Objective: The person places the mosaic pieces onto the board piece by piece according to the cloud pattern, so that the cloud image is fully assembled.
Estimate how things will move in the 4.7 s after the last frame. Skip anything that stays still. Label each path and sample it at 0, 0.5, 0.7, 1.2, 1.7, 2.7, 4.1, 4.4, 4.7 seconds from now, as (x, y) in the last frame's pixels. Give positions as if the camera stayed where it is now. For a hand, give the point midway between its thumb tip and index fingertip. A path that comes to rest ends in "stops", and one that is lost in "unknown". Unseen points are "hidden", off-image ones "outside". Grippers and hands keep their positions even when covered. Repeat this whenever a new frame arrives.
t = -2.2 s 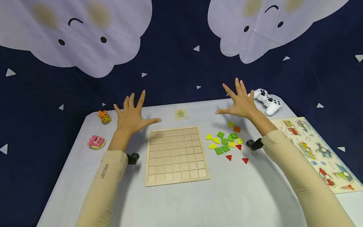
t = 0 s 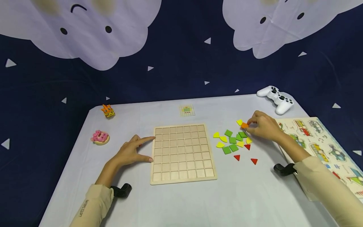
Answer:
orange square tile: (245, 125) (218, 128) (206, 131) (190, 133) (183, 135) stops
right hand: (247, 128) (222, 130) (210, 132) (193, 134) (185, 136) (211, 123) (239, 121) stops

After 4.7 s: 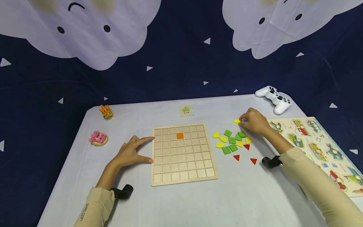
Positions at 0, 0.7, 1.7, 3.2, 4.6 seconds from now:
yellow quarter-circle tile: (238, 121) (224, 123) (185, 131) (173, 136) (173, 136)
right hand: (241, 121) (227, 124) (187, 133) (181, 132) (218, 136)

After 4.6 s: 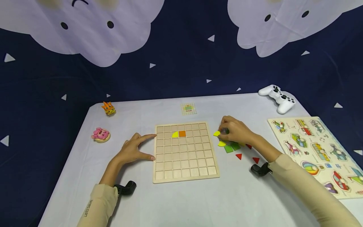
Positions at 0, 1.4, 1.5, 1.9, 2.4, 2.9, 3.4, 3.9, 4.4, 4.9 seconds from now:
yellow quarter-circle tile: (217, 134) (179, 139) (177, 140) (170, 141) stops
right hand: (220, 135) (182, 141) (179, 141) (173, 141) (169, 142) (168, 143) (199, 135) (225, 137) (229, 139) (225, 138)

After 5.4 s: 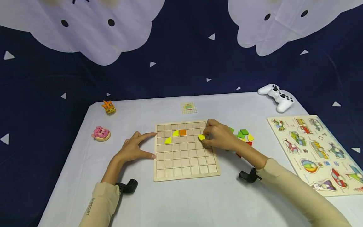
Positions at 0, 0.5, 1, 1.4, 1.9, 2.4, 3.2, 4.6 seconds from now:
yellow quarter-circle tile: (201, 137) (180, 144) (170, 147) stops
yellow quarter-circle tile: (222, 142) (222, 142) (222, 142) (222, 142) (222, 142) (222, 141) (222, 140) (219, 135)
right hand: (204, 139) (183, 145) (174, 149) (171, 148) (171, 147) (196, 138) (221, 142) (219, 138)

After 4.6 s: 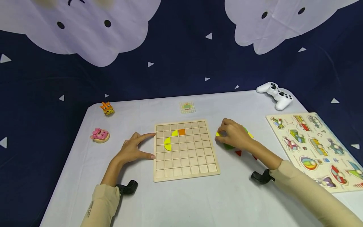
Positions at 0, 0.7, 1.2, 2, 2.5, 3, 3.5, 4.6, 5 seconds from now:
yellow quarter-circle tile: (218, 134) (192, 131) (187, 131) stops
right hand: (218, 137) (192, 132) (187, 133) (208, 127) (245, 131) (253, 137) (256, 134) (256, 130) (259, 131)

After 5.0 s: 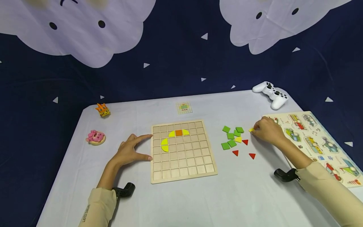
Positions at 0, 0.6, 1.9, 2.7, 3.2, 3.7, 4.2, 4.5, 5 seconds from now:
yellow quarter-circle tile: (252, 130) (251, 129) (208, 132) (194, 137) stops
right hand: (255, 131) (252, 131) (209, 135) (195, 139) (194, 137) (222, 133) (241, 140) (242, 141) (242, 143)

